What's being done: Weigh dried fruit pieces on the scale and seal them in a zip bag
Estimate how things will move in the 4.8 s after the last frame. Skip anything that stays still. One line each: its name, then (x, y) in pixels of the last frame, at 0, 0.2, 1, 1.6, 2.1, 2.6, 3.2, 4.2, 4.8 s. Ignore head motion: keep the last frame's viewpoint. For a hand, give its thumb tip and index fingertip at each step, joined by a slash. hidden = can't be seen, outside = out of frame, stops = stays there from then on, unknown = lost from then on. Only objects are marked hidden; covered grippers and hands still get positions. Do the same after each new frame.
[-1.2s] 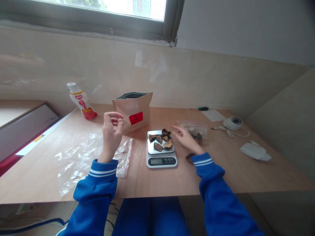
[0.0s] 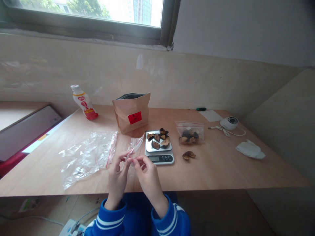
clear zip bag with red seal: (134, 151) (134, 151) (121, 149) (125, 153) (124, 152) (123, 153) (120, 154) (123, 154) (123, 154)
curled brown dried fruit piece: (189, 155) (189, 155) (189, 155) (189, 155) (189, 155) (186, 155) (161, 138) (158, 136) (158, 136)
cup-shaped dried fruit piece: (157, 138) (157, 138) (157, 138) (167, 132) (177, 144) stops
left hand: (130, 158)/(130, 154) (130, 158)/(130, 155) (110, 151)/(110, 151) (116, 154)/(115, 154) (114, 154)/(113, 154) (113, 155)/(111, 155) (110, 155)/(109, 156) (113, 155)/(112, 155) (112, 155)/(113, 155)
right hand: (134, 160)/(131, 163) (133, 162)/(133, 165) (163, 137)/(162, 135) (173, 131)/(172, 132) (183, 146)/(181, 146) (183, 157)/(189, 146) (161, 146)/(157, 132) (180, 160)/(176, 158) (181, 163)/(176, 162)

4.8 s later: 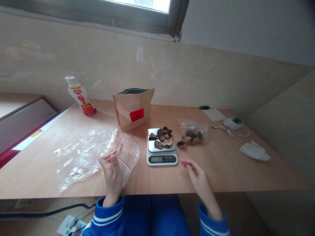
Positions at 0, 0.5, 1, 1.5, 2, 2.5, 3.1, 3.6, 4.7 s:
clear zip bag with red seal: (124, 155) (124, 155) (120, 156) (122, 155) (122, 155) (127, 154) (145, 153) stops
triangular dried fruit piece: (153, 136) (153, 135) (165, 130) (189, 158) stops
bunch of dried fruit pieces: (167, 136) (167, 136) (167, 136) (167, 136) (167, 136) (167, 136) (167, 136) (167, 136) (161, 135)
left hand: (113, 156)/(113, 155) (113, 156)/(114, 155) (108, 157)/(109, 156) (112, 157)/(112, 155) (112, 155)/(112, 155) (117, 155)/(116, 153) (135, 151)/(135, 149) (131, 151)/(132, 150) (131, 149)/(131, 150)
right hand: (186, 165)/(180, 163) (150, 137)/(149, 131) (166, 132)/(164, 130) (188, 156)/(188, 156) (195, 160)/(193, 156) (184, 152)/(180, 146) (176, 137)/(174, 134) (160, 147)/(159, 142) (163, 140)/(162, 134)

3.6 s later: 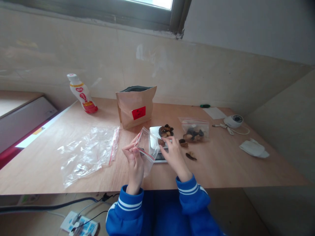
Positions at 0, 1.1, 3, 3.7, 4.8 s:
clear zip bag with red seal: (146, 149) (145, 149) (147, 144) (158, 161) (158, 167)
bunch of dried fruit pieces: (166, 131) (163, 133) (147, 144) (158, 167) (158, 170)
left hand: (135, 148)/(135, 147) (135, 146)/(134, 147) (130, 152)/(135, 147) (158, 164)/(156, 157) (134, 157)/(137, 157)
right hand: (162, 144)/(161, 139) (165, 137)/(164, 132) (148, 155)/(158, 136) (165, 155)/(161, 150) (184, 156)/(175, 154)

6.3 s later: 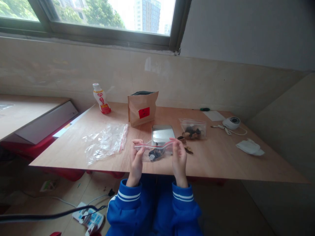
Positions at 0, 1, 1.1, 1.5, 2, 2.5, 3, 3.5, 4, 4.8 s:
clear zip bag with red seal: (157, 152) (156, 152) (156, 152) (158, 150) (155, 150) (155, 151) (156, 151) (153, 152) (153, 151) (149, 150)
bunch of dried fruit pieces: (157, 154) (158, 153) (159, 154) (160, 151) (155, 152) (155, 152) (157, 153) (153, 155) (153, 154) (150, 152)
left hand: (142, 147)/(141, 146) (141, 142)/(140, 144) (141, 142)/(140, 144) (144, 143)/(143, 138) (144, 143)/(143, 143) (142, 143)/(141, 144) (143, 143)/(141, 144) (144, 144)/(144, 144) (144, 144)/(142, 144) (147, 146)/(146, 145)
right hand: (174, 142)/(169, 139) (173, 144)/(171, 145) (173, 144)/(171, 145) (176, 143)/(174, 144) (167, 144)/(167, 139) (167, 144)/(166, 144) (168, 144)/(168, 145) (162, 145)/(161, 142) (161, 145)/(160, 145) (152, 144)/(151, 144)

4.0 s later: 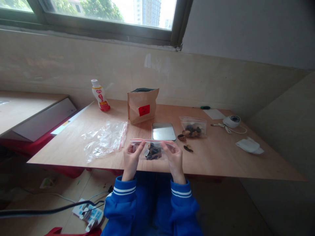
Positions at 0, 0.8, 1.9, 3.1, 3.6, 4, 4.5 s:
clear zip bag with red seal: (153, 149) (149, 148) (144, 149) (142, 149) (135, 150) (137, 152) (141, 151)
bunch of dried fruit pieces: (154, 152) (150, 150) (146, 151) (143, 152) (139, 151) (140, 153) (145, 152)
left hand: (144, 142)/(142, 142) (147, 144)/(147, 143) (144, 145)/(144, 144) (142, 144)/(141, 141) (135, 143)/(134, 141) (136, 145)/(135, 144) (139, 144)/(138, 144)
right hand: (161, 143)/(161, 143) (152, 142)/(151, 142) (147, 144)/(148, 146) (145, 143)/(145, 146) (144, 144)/(144, 144) (143, 144)/(144, 147) (155, 140)/(149, 146)

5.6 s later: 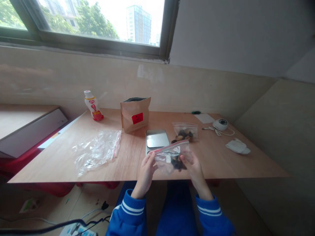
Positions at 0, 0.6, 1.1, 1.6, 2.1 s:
clear zip bag with red seal: (172, 157) (191, 138) (189, 135) stops
triangular dried fruit piece: (181, 154) (181, 154) (181, 153) (159, 138) (156, 137)
bunch of dried fruit pieces: (178, 162) (193, 140) (191, 136) stops
left hand: (155, 152)/(159, 151) (143, 153)/(146, 154) (139, 152)/(141, 153) (134, 153)/(136, 154) (132, 150)/(135, 151)
right hand: (181, 155)/(182, 152) (199, 141)/(205, 137) (181, 148)/(183, 143) (157, 136)/(158, 136) (173, 140)/(172, 140)

